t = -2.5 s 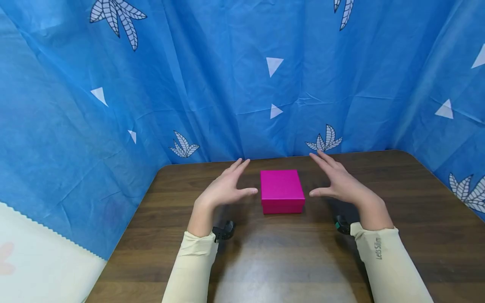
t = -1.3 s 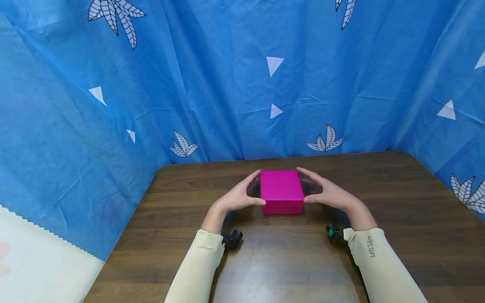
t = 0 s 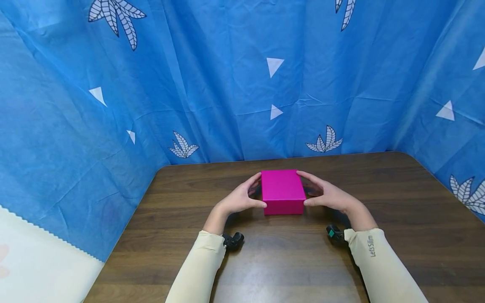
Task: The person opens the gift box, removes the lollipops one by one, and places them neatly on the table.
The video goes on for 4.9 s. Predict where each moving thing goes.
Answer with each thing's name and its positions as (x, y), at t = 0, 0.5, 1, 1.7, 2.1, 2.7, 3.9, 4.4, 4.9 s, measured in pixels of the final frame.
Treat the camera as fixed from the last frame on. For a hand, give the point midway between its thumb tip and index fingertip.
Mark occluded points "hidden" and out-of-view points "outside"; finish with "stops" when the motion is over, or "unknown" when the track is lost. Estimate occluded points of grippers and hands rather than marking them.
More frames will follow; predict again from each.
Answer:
magenta gift box lid: (283, 186) (283, 185) (284, 181) (283, 179) (283, 176) (285, 175) (290, 166) (289, 167) (287, 170)
right hand: (301, 187) (302, 185) (303, 182) (303, 181) (302, 180) (300, 177) (306, 170) stops

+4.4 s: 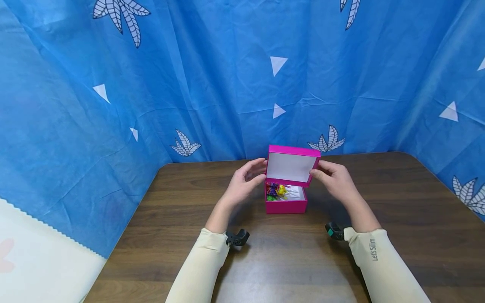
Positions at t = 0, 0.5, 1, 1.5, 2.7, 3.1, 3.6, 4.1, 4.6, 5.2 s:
magenta gift box lid: (292, 166) (290, 169) (289, 170) (281, 166) (249, 165) (240, 166) (232, 172) (230, 178) (229, 184) (228, 191)
left hand: (266, 168) (265, 165) (265, 165) (259, 161) (229, 154) (221, 155) (211, 158) (211, 166) (211, 173) (211, 180)
right hand: (311, 167) (309, 167) (308, 167) (307, 162) (267, 177) (257, 178) (247, 185) (245, 191) (244, 196) (242, 204)

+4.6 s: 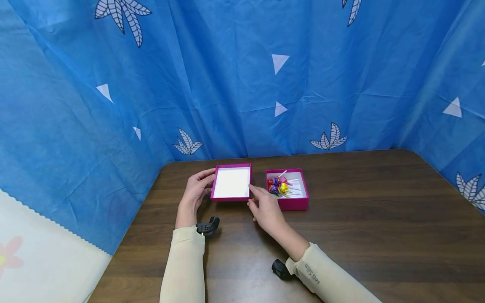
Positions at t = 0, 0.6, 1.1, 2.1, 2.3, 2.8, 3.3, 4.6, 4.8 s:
left hand: (214, 172) (213, 178) (215, 181) (214, 183) (214, 183) (208, 173) (212, 154) (265, 174) (265, 176)
right hand: (247, 195) (245, 202) (246, 204) (246, 204) (246, 205) (244, 204) (246, 192) (292, 166) (292, 168)

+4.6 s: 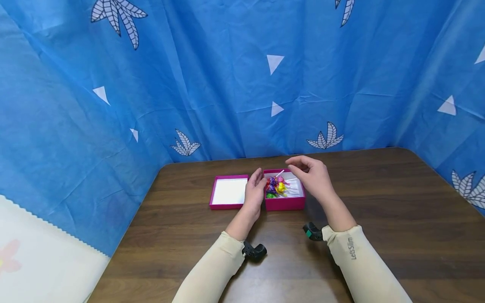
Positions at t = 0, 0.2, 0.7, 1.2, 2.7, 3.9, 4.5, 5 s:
yellow lollipop: (282, 187) (282, 187) (282, 187) (282, 187) (281, 185) (295, 165) (312, 164) (312, 173)
left hand: (262, 173) (262, 175) (263, 176) (263, 176) (272, 187) stops
right hand: (288, 165) (288, 168) (285, 174) (280, 183) (280, 185) (298, 162) (319, 158) (316, 164)

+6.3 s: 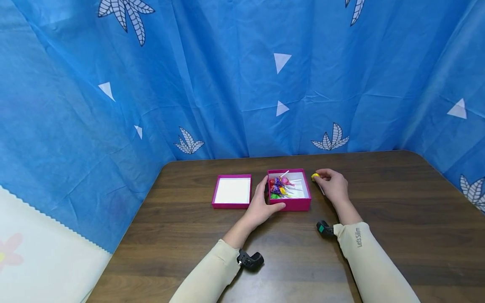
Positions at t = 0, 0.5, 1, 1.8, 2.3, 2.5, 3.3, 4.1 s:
right hand: (318, 174) (321, 173) (322, 173) (310, 160) (289, 166) (284, 172) (276, 187) (275, 188)

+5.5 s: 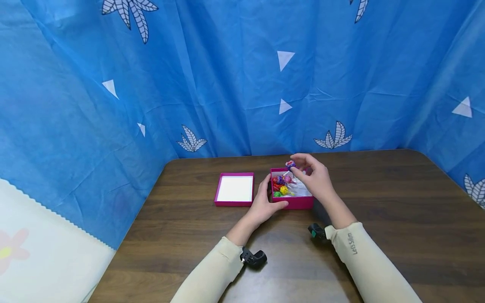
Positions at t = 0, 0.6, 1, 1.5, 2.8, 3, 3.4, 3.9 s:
purple lollipop: (291, 166) (323, 162) (327, 170) (329, 176) (330, 179) stops
right hand: (293, 163) (324, 154) (330, 162) (332, 167) stops

